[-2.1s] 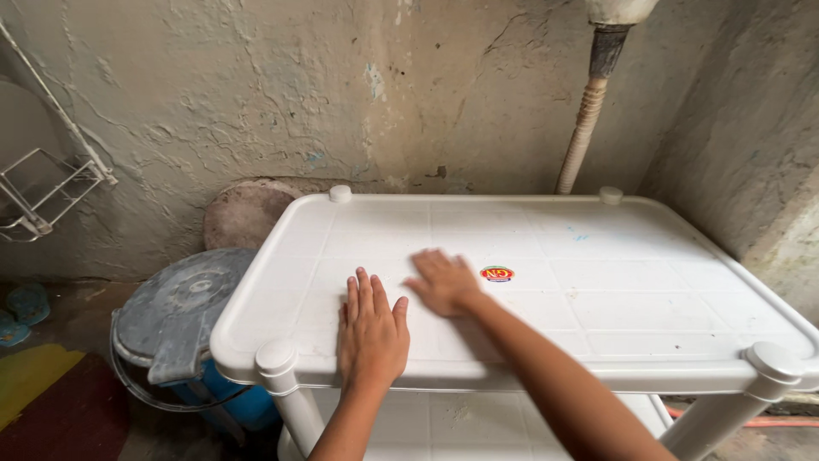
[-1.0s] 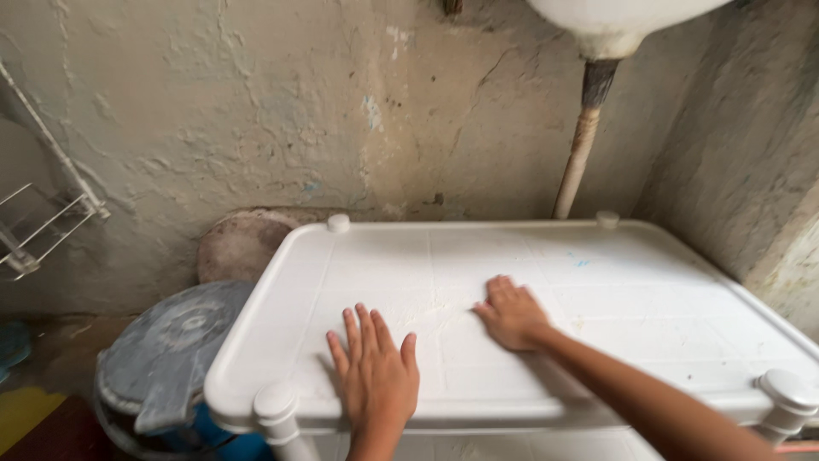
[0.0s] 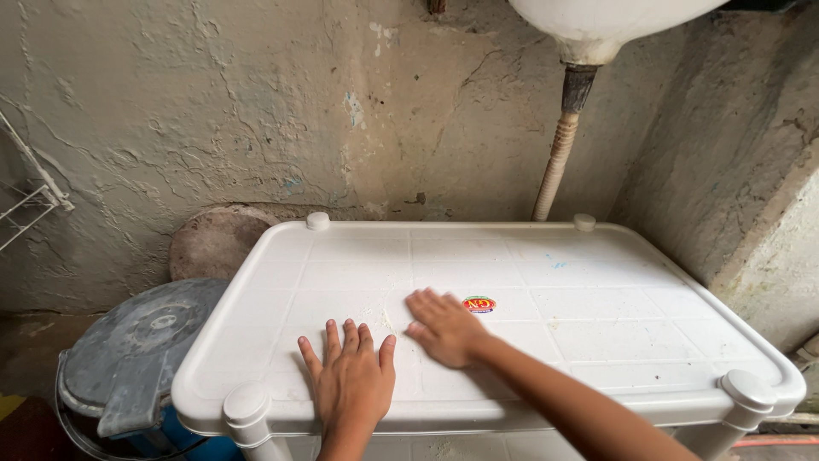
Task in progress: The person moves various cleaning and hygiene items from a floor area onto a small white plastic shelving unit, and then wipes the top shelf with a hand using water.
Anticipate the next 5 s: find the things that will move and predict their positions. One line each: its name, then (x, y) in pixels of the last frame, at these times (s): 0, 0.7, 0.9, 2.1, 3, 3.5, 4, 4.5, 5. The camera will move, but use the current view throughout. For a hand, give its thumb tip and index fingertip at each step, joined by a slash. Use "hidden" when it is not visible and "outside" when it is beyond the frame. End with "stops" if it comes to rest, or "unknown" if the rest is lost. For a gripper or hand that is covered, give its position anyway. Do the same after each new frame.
left hand: (389, 339)/(359, 328) (382, 333)/(342, 308) (379, 334)/(336, 308) (374, 336)/(337, 318) (373, 338)/(334, 316) (368, 338)/(324, 311) (371, 334)/(333, 311) (367, 337)/(334, 317) (371, 337)/(336, 317)
right hand: (406, 329)/(405, 298) (375, 321)/(370, 290) (325, 354)/(316, 316) (583, 335)/(565, 319) (517, 320)/(520, 292) (603, 298)/(587, 286) (588, 265)/(585, 280) (579, 263)/(555, 291) (576, 293)/(573, 275)

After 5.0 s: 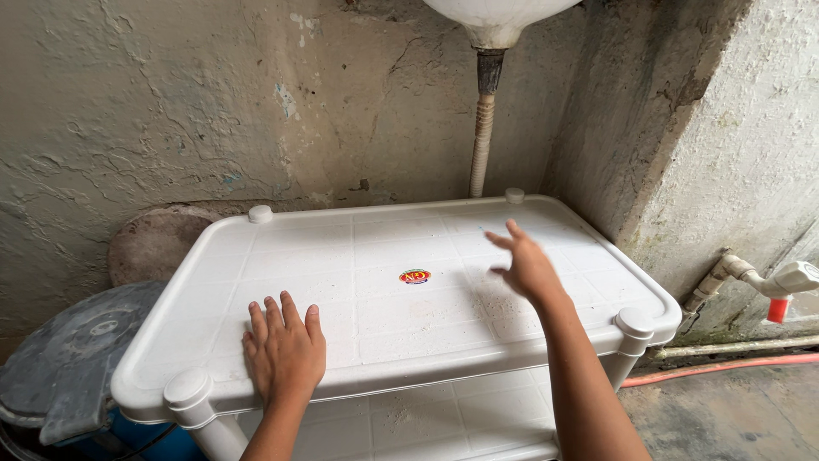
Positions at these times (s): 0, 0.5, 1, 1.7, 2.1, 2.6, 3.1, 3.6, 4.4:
white plastic tap knob: (800, 275) (800, 275) (800, 275) (800, 275) (800, 275) (800, 275) (808, 280) (801, 292) (817, 277)
left hand: (312, 310)/(280, 297) (312, 309)/(277, 295) (310, 305)/(276, 291) (316, 313)/(288, 286) (494, 299)/(482, 255) (802, 328)/(803, 288) (801, 294)/outside (808, 292)/(790, 286) (742, 270)/(727, 268)
right hand: (496, 253)/(493, 238) (501, 244)/(503, 217) (499, 233)/(509, 225) outside/(815, 383) outside outside (806, 402)/(802, 396) (747, 378)/(746, 373) (780, 319)/(786, 318)

